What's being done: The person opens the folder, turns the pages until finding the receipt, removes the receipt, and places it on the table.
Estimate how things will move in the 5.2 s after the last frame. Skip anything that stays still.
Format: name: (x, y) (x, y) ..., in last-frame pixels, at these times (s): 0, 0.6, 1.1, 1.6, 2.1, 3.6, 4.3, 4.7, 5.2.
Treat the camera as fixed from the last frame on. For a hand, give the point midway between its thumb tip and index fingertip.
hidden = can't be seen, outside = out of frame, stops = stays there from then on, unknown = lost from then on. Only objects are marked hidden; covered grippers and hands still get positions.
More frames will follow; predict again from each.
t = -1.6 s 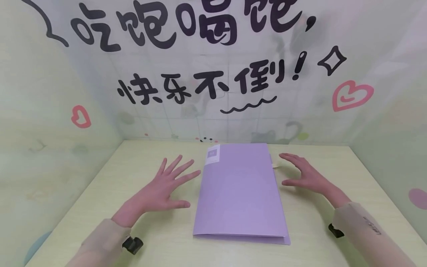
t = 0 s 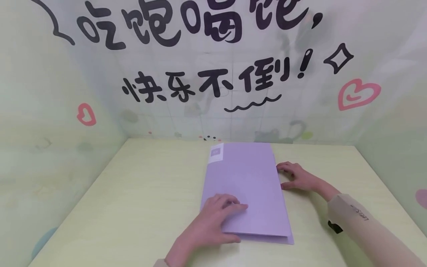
purple folder: (245, 188) (245, 185) (240, 177) (219, 167) (190, 168) (165, 178) (166, 183) (169, 185) (169, 187)
left hand: (237, 223) (228, 222) (215, 216) (195, 207) (171, 201) (105, 201) (110, 206) (115, 208) (116, 216)

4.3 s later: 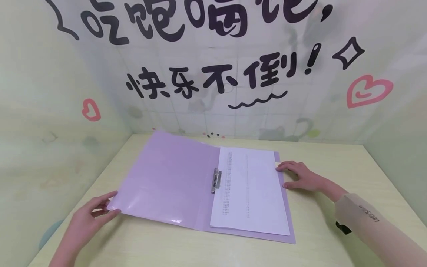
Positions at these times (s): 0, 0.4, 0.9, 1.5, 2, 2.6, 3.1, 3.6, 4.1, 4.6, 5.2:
left hand: (114, 201) (119, 204) (120, 211) (122, 211) (126, 208) (131, 207) stops

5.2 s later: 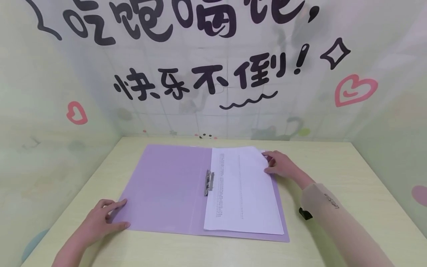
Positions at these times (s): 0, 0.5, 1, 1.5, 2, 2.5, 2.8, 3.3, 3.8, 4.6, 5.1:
white printed page: (242, 189) (242, 188) (242, 188) (242, 187) (242, 185) (239, 179) (230, 181) (212, 174) (194, 177) (181, 185) (181, 187)
right hand: (257, 162) (259, 158) (260, 161) (261, 158) (259, 151) (249, 137) (237, 130) (210, 123) (183, 127) (173, 148) (169, 158)

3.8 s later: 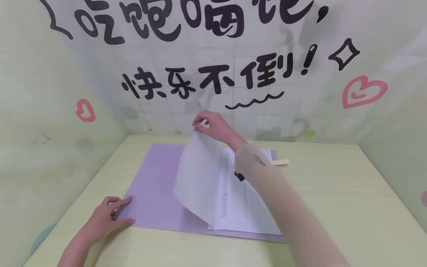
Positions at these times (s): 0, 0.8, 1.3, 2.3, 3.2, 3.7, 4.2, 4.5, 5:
white printed page: (199, 176) (186, 184) (186, 185) stops
left hand: (127, 209) (126, 209) (127, 209) (127, 210) (129, 210) (149, 206) (162, 218) stops
right hand: (189, 126) (178, 147) (175, 157) (176, 167) (177, 167) (177, 167) (177, 167) (178, 165) (195, 151)

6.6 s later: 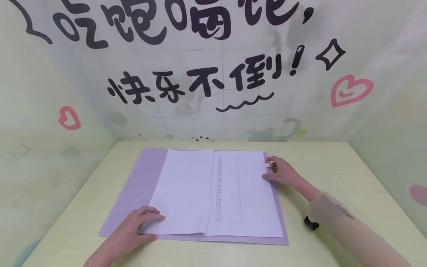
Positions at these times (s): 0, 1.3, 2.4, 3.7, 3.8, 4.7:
white printed page: (242, 193) (244, 191) (242, 189) (223, 185) (222, 184) (195, 181)
right hand: (258, 168) (259, 165) (259, 161) (232, 132) (229, 130) (191, 127)

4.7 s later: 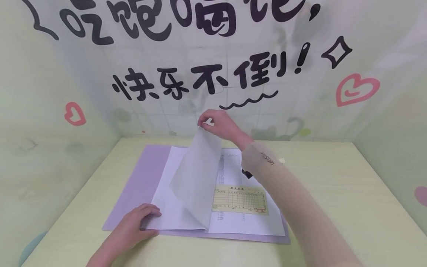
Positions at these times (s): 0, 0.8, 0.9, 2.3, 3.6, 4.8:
white printed page: (199, 177) (185, 183) (183, 185) (182, 189) stops
left hand: (154, 224) (154, 223) (154, 223) (147, 211) (152, 214) (154, 214)
right hand: (195, 125) (174, 133) (171, 135) (167, 165) stops

